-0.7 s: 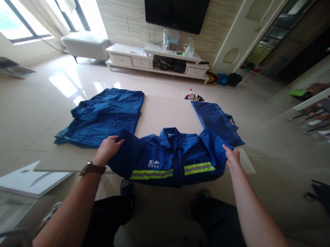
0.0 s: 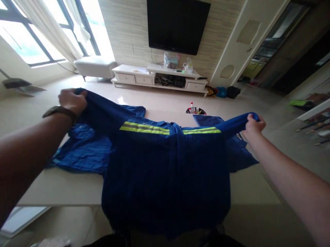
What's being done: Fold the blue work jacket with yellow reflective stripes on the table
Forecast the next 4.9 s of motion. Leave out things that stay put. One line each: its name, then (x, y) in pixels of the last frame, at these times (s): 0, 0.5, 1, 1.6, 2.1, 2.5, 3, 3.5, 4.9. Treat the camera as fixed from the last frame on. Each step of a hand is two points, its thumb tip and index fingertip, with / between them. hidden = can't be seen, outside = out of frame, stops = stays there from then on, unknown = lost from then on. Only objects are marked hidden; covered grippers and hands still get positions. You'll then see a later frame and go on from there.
blue work jacket with yellow reflective stripes: (170, 168) (173, 174) (171, 173) (170, 168) (170, 167) (169, 167) (168, 166) (168, 164) (164, 172)
left hand: (92, 95)/(84, 94) (145, 192)/(148, 178) (169, 213)/(174, 196) (167, 204)/(169, 201) (167, 202)/(166, 200) (165, 197)/(174, 183) (169, 202)/(175, 183) (168, 204)/(175, 184) (174, 217)/(177, 193)

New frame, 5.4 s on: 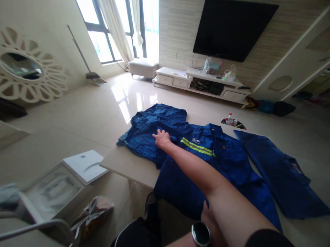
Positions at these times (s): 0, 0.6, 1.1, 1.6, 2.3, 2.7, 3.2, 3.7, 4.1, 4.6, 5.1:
blue work jacket with yellow reflective stripes: (214, 172) (211, 179) (208, 175) (209, 176) (207, 174) (211, 174) (209, 175) (222, 193) (240, 227) outside (239, 189)
right hand: (157, 141)/(155, 138) (195, 132)/(194, 134) (195, 165)/(194, 162) (200, 156)/(199, 156) (204, 143)/(206, 140) (179, 156)/(177, 149) outside/(279, 245) outside/(265, 240) outside outside outside

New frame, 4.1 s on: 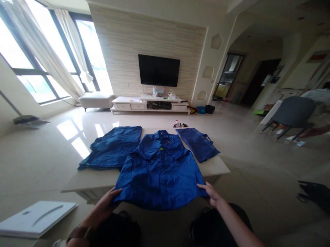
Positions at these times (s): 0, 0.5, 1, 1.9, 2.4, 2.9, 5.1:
blue work jacket with yellow reflective stripes: (161, 170) (164, 176) (163, 155) (162, 157) (164, 154) (162, 133) (168, 158)
left hand: (125, 191)/(122, 188) (107, 195)/(111, 186) (131, 142)/(133, 140) (134, 164)/(130, 163) unknown
right hand: (197, 185)/(197, 181) (222, 186)/(219, 186) (198, 144)/(198, 145) (191, 162)/(193, 162) (198, 148)/(202, 147) (201, 122)/(206, 120) (220, 152)/(218, 152)

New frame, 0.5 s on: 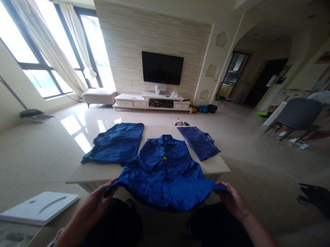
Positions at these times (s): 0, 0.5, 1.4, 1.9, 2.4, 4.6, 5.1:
blue work jacket with yellow reflective stripes: (165, 172) (164, 152) (163, 154) (165, 151) (163, 130) (169, 154) (223, 121)
left hand: (109, 187)/(113, 179) (133, 138)/(135, 136) (135, 160)/(132, 159) unknown
right hand: (221, 184)/(218, 184) (199, 142)/(199, 143) (192, 160)/(193, 160) (199, 146)/(203, 146) (203, 121)/(208, 119) (221, 151)/(219, 151) (268, 119)/(268, 115)

